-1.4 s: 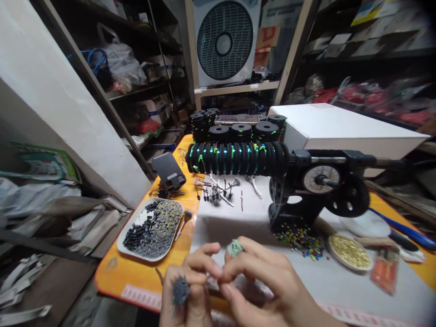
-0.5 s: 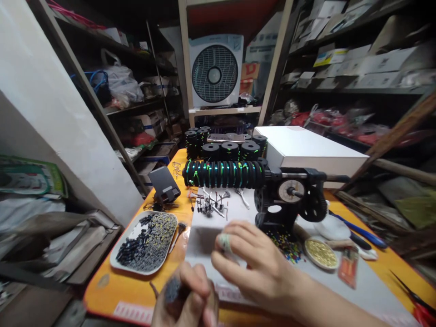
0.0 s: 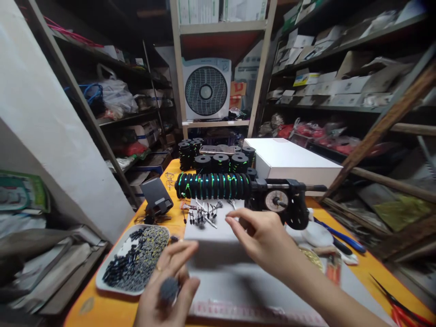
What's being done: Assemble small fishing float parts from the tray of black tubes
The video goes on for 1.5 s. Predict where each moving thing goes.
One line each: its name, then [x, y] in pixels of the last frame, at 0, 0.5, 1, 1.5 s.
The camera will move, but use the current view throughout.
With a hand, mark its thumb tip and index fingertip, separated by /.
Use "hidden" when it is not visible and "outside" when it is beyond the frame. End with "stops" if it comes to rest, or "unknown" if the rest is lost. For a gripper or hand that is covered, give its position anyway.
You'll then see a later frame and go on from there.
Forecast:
bundle of gray rubber stoppers: [168, 290] [196, 231] [192, 285] outside
bundle of pale green float parts: [232, 256] [249, 257] [268, 258] [207, 292]
orange-tipped wire bundle: [145, 313] [145, 313] [145, 313] outside
left hand: [201, 257]/[199, 238] [220, 221]/[221, 220] [214, 264]/[221, 276] outside
right hand: [230, 223]/[229, 223] [239, 313]/[239, 325] [264, 289]/[242, 265] [208, 310]/[203, 317]

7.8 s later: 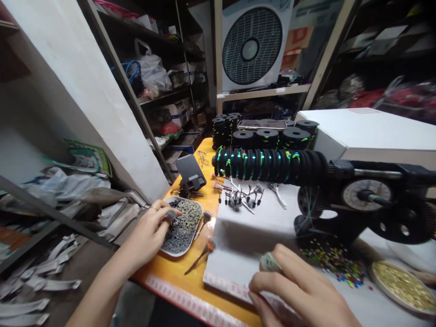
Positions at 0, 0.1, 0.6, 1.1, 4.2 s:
bundle of gray rubber stoppers: [171, 215] [178, 218] [176, 205] [207, 269] [214, 252]
bundle of pale green float parts: [269, 263] [271, 260] [271, 254] [283, 257] [268, 253]
left hand: [168, 215]/[180, 219] [179, 215]/[186, 220] [189, 217]/[187, 219] [244, 267]/[237, 278] [239, 258]/[229, 255]
right hand: [264, 283]/[256, 296] [265, 281]/[255, 293] [266, 275]/[255, 287] [271, 291]/[266, 296] [264, 278]/[251, 284]

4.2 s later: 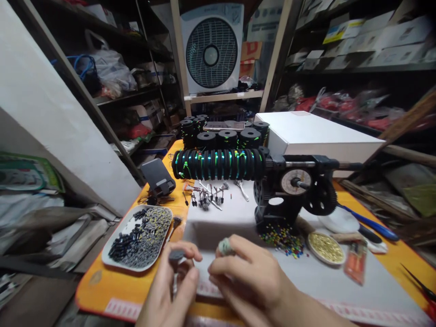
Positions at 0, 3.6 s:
bundle of gray rubber stoppers: [176, 258] [137, 272]
bundle of pale green float parts: [225, 247] [237, 235]
left hand: [199, 259]/[193, 257] [157, 257]/[169, 258]
right hand: [221, 272]/[211, 281] [223, 263]/[217, 270]

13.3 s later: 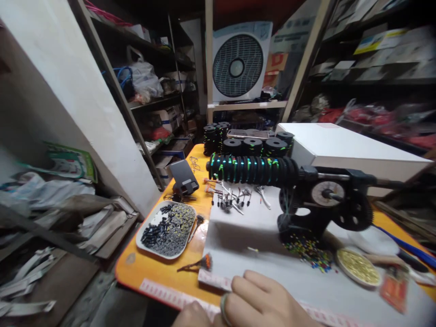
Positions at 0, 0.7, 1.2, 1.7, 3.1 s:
bundle of gray rubber stoppers: hidden hidden [161, 203] [183, 252] [195, 258]
bundle of pale green float parts: hidden hidden [249, 241] [255, 251] [254, 253]
small black tube: hidden hidden hidden [218, 268] [228, 267]

